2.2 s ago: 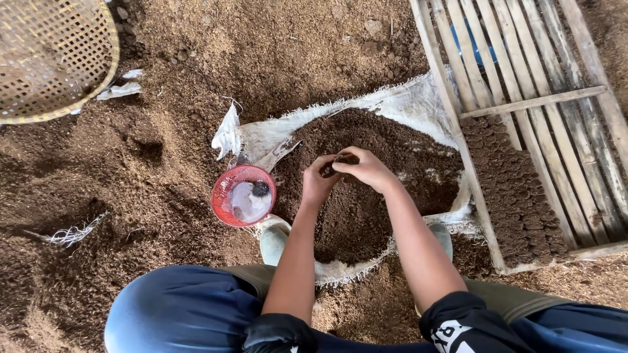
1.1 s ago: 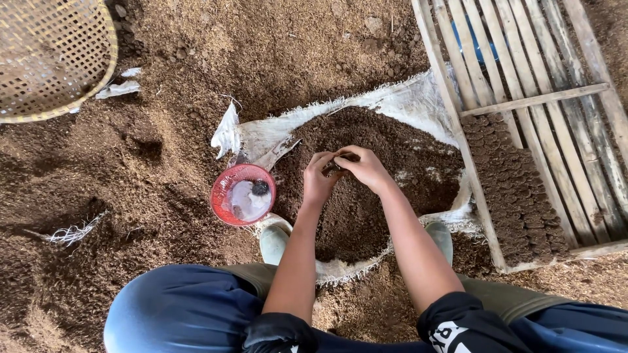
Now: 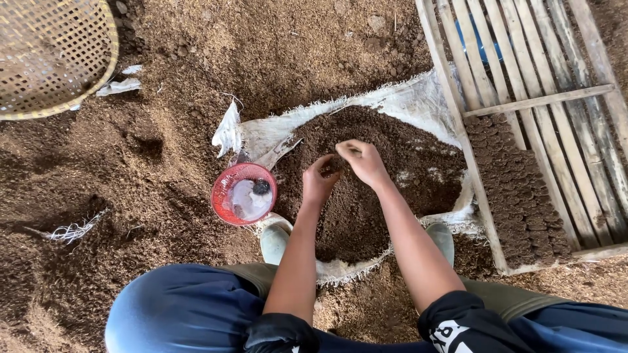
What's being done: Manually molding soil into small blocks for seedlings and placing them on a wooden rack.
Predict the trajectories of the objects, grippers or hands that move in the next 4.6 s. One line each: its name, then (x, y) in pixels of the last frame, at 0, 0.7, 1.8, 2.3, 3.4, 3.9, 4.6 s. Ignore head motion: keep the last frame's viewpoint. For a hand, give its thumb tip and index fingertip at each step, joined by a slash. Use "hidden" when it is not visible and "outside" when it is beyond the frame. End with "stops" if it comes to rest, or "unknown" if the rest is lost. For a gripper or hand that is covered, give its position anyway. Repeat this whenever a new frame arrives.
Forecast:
left hand: (339, 173)/(332, 158) (340, 174)/(330, 159) (351, 176)/(342, 159) (346, 175)/(336, 159) (341, 169)/(333, 156) (342, 169)/(335, 155) (335, 169)/(329, 157)
right hand: (336, 148)/(337, 149) (355, 175)/(351, 181) (361, 110)/(356, 127) (342, 142)/(346, 138) (330, 163)/(338, 156) (329, 163)/(337, 158) (333, 171)/(336, 154)

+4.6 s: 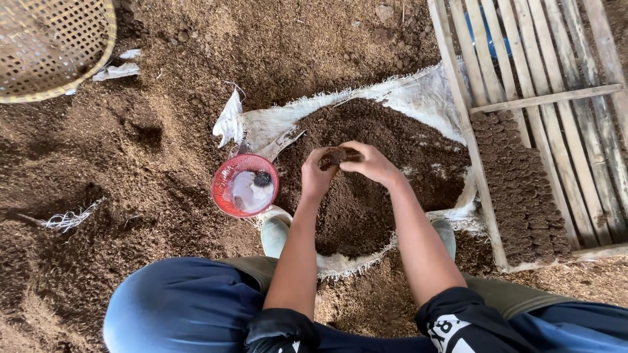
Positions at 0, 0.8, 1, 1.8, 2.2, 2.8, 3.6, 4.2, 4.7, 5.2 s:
small soil-filled plastic seedling bag: (337, 157) (480, 99) (552, 101) (518, 136) (518, 138) (510, 142) (505, 144) (509, 145) stops
left hand: (338, 164)/(332, 151) (377, 142)/(369, 123) (372, 159)/(370, 143) (366, 170)/(365, 155) (364, 172)/(365, 155) (364, 175)/(365, 161) (362, 178)/(366, 165) (362, 181)/(365, 169) stops
right hand: (337, 166)/(340, 149) (470, 112)/(472, 89) (552, 113)/(549, 98) (516, 146)/(516, 136) (516, 141)/(510, 137) (510, 132)/(507, 137) (508, 138)/(498, 141) (514, 136)/(502, 140) (511, 140)/(502, 141) (517, 132)/(504, 137)

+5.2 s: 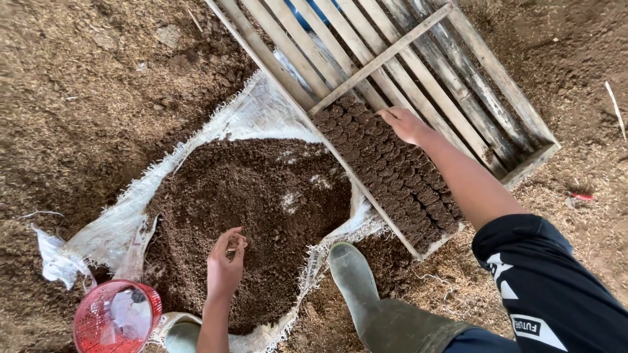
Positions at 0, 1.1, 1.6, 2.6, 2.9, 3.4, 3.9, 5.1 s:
small clear plastic seedling bag: hidden hidden hidden hidden hidden hidden (147, 280) (199, 221)
left hand: (242, 244)/(239, 228) (178, 294)/(161, 283) (158, 299)/(158, 294) (116, 300)/(116, 294) (159, 290)/(150, 289) (144, 291)/(146, 286) (137, 293)/(136, 281) outside
right hand: (383, 111)/(377, 114) (196, 284)/(202, 274) (196, 292)/(204, 279) (170, 322)/(182, 309) (180, 303)/(193, 286) (180, 298)/(194, 284) (160, 296)/(175, 278) (209, 218)/(209, 214)

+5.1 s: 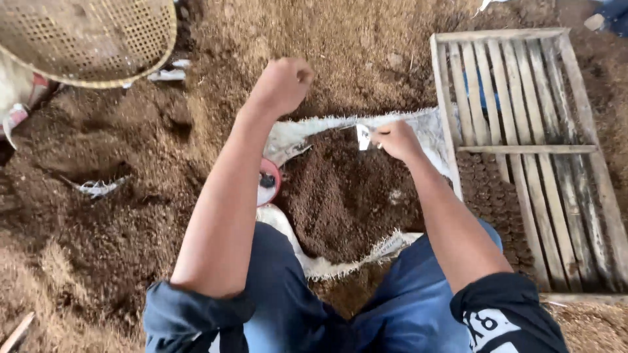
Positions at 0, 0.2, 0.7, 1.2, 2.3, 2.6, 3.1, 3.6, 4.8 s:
small clear plastic seedling bag: (364, 136) (364, 133) (347, 129) (345, 131) (340, 136) (340, 136) (340, 141) (333, 144) (331, 159)
left hand: (300, 82)/(308, 89) (319, 97)/(325, 94) (339, 131)/(339, 141) (332, 131)/(335, 131) (335, 139)/(335, 136) (333, 141)/(332, 138) (336, 144)/(336, 141) (332, 144)/(331, 142) (323, 160)/(328, 157)
right hand: (372, 137)/(371, 137) (369, 133)/(372, 143) (352, 131)/(354, 137) (349, 127)/(353, 129) (340, 139)/(344, 136) (340, 139)/(343, 138) (345, 142)/(346, 144) (333, 147)/(335, 150) (334, 151)/(331, 163)

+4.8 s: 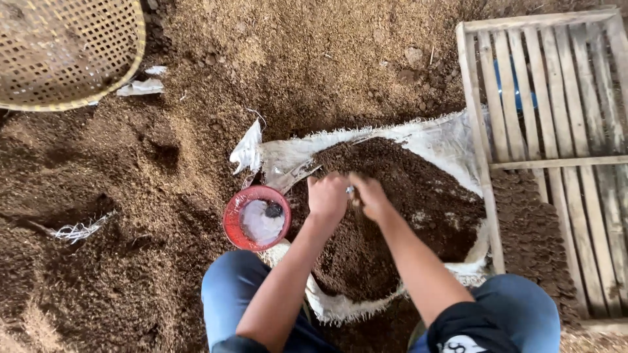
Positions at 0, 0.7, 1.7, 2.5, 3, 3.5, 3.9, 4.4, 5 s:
small clear plastic seedling bag: (350, 192) (367, 193) (363, 190) (363, 190) (361, 189) (361, 180) (357, 192) (359, 189) (367, 190)
left hand: (341, 193)/(347, 189) (367, 200)/(368, 190) (359, 199)/(361, 190) (357, 200)/(359, 191) (354, 197)/(355, 189) (351, 190)/(350, 191) (349, 200)/(350, 194) (352, 196)/(353, 189) (364, 197)/(364, 187)
right hand: (351, 176)/(348, 187) (412, 126)/(402, 140) (417, 119)/(403, 140) (412, 118)/(400, 139) (362, 173)/(369, 158) (354, 187)/(353, 175) (359, 202)/(362, 195) (374, 193)/(365, 202) (412, 121)/(395, 138)

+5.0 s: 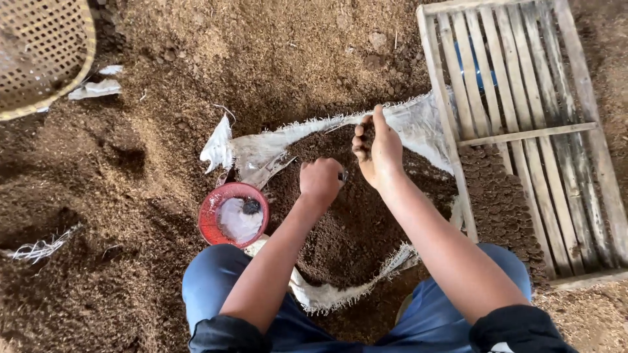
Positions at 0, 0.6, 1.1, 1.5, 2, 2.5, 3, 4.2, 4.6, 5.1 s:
small clear plastic seedling bag: (342, 176) (342, 174) (339, 174) (338, 173) (336, 176) (335, 176) (336, 174) (346, 170) (346, 166) (348, 163)
left hand: (340, 183)/(339, 174) (337, 183)/(336, 173) (337, 184)/(336, 172) (337, 182)/(335, 170) (333, 185)/(334, 170) (330, 184)/(329, 173) (332, 182)/(330, 170) (341, 173)/(345, 166) (342, 171)/(338, 160) (343, 162)/(344, 163)
right hand: (382, 103)/(367, 121) (384, 99)/(370, 122) (382, 100)/(377, 121) (379, 102)/(376, 126) (347, 116)/(344, 129) (312, 215)/(314, 194) (343, 168)/(338, 184) (343, 169)/(340, 160) (349, 168)/(345, 160) (350, 163)/(350, 156)

